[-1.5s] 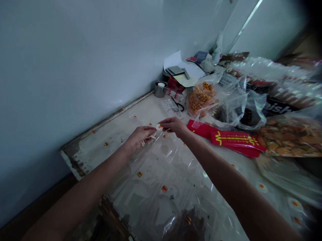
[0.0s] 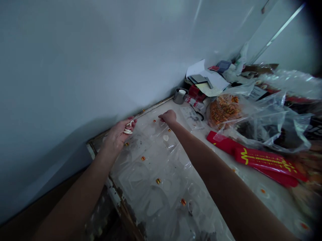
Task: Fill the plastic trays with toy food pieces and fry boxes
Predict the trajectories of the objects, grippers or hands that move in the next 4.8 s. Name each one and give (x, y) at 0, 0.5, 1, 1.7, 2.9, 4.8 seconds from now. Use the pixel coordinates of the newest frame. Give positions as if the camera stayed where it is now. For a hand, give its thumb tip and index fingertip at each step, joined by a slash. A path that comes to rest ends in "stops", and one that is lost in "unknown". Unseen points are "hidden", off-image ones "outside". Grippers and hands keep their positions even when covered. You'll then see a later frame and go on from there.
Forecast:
handful of toy fried eggs: (129, 128) (119, 134) (102, 139) (116, 149) (122, 157) (127, 159)
toy fried egg: hidden hidden hidden (124, 144) (127, 125) (127, 125)
toy fried egg: hidden hidden hidden hidden (127, 148) (139, 138)
left hand: (132, 124)/(132, 119) (123, 123)/(122, 122) (107, 132)/(109, 126) (120, 144)/(123, 141) (125, 142)/(129, 142) (134, 149)/(132, 149)
right hand: (160, 116)/(162, 119) (168, 138)/(169, 138) (153, 106)/(151, 107) (119, 147)/(122, 145) (125, 153)/(121, 148) (156, 147)/(155, 146)

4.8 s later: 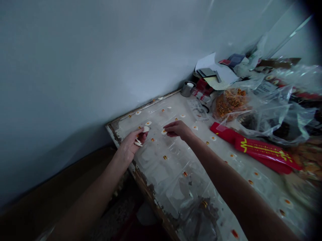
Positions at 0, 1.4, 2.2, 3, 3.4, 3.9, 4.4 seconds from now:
handful of toy fried eggs: (141, 137) (171, 158) (162, 153) (184, 164) (184, 156) (221, 195) (207, 203)
toy fried egg: hidden hidden (167, 151) hidden hidden (181, 154) (181, 154)
toy fried egg: hidden hidden hidden (209, 171) (199, 168) (204, 171) (210, 175)
toy fried egg: hidden hidden hidden hidden hidden (223, 207) (234, 216)
left hand: (146, 130)/(145, 130) (174, 158)/(173, 154) (170, 150)/(163, 149) (197, 147)/(195, 152) (184, 138)/(191, 145) (218, 171)/(226, 180) (205, 179)/(212, 186)
right hand: (164, 131)/(164, 129) (181, 153)/(178, 154) (174, 152)/(177, 152) (207, 169)/(207, 167) (201, 163)/(203, 168) (224, 210)/(217, 199) (236, 217)/(233, 211)

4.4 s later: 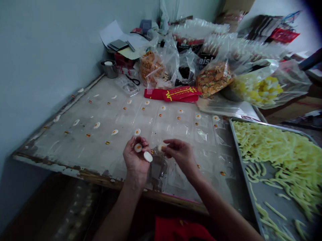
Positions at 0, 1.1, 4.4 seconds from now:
handful of toy fried eggs: (143, 152) (148, 141) (177, 86)
toy fried egg: (163, 147) hidden (182, 141)
toy fried egg: (148, 157) (153, 149) (204, 152)
left hand: (137, 138)/(140, 139) (141, 128)/(149, 127) (187, 89)/(180, 90)
right hand: (162, 147)/(163, 144) (156, 146)/(151, 144) (264, 166)/(255, 166)

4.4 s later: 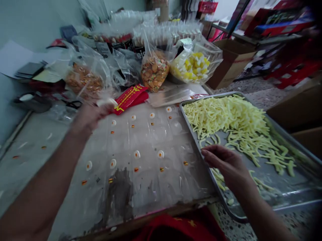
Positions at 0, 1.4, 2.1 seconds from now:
handful of toy fried eggs: (106, 102) (152, 167) (163, 180)
left hand: (116, 102)/(114, 103) (159, 162)/(156, 173) (172, 178)/(166, 186)
right hand: (203, 152)/(201, 152) (187, 146)/(187, 151) (183, 152)/(190, 158)

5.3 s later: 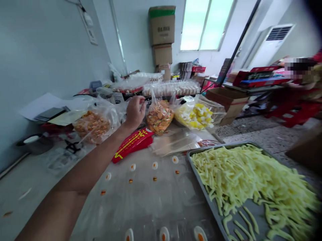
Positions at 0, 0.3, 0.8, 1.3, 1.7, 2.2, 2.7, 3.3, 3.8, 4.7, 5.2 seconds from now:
handful of toy pizza slices: hidden hidden hidden (151, 113) (148, 184) (151, 169) (158, 183) (135, 178) (117, 185) (93, 198) (81, 207)
toy pizza slice: hidden hidden hidden hidden (159, 169) hidden hidden (184, 169) stops
left hand: (145, 103)/(146, 100) (176, 93)/(173, 92) (170, 101)/(169, 98) (157, 106)/(156, 106) (159, 181)/(157, 170) (155, 166)/(159, 163) (170, 176)/(166, 177) (141, 174)/(145, 169) (127, 178)/(128, 175) (101, 189)/(104, 182) (89, 201)/(92, 190)

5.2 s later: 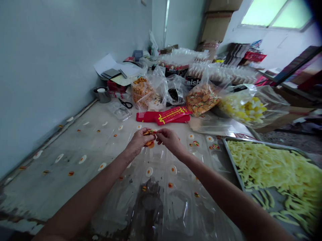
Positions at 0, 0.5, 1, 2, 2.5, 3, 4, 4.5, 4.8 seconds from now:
handful of toy pizza slices: (149, 139) (138, 137) (138, 140) (116, 138) (122, 141) (120, 142) (105, 137) (98, 145) (97, 142)
toy pizza slice: (153, 133) (161, 129) (155, 136) stops
toy pizza slice: hidden hidden hidden hidden (125, 133) (129, 132) (141, 133) hidden hidden
left hand: (157, 137)/(154, 133) (146, 134)/(144, 131) (144, 139)/(147, 132) (119, 134)/(120, 127) (128, 137)/(126, 131) (125, 133)/(126, 131) (110, 127)/(110, 128) (104, 137)/(103, 136) (97, 138)/(99, 132)
right hand: (155, 133)/(156, 134) (160, 128)/(162, 129) (155, 133)/(156, 136) (144, 135)/(141, 137) (128, 135)/(127, 136) (130, 130)/(131, 132) (125, 120)/(125, 120) (128, 131)/(130, 130) (126, 128)/(125, 128)

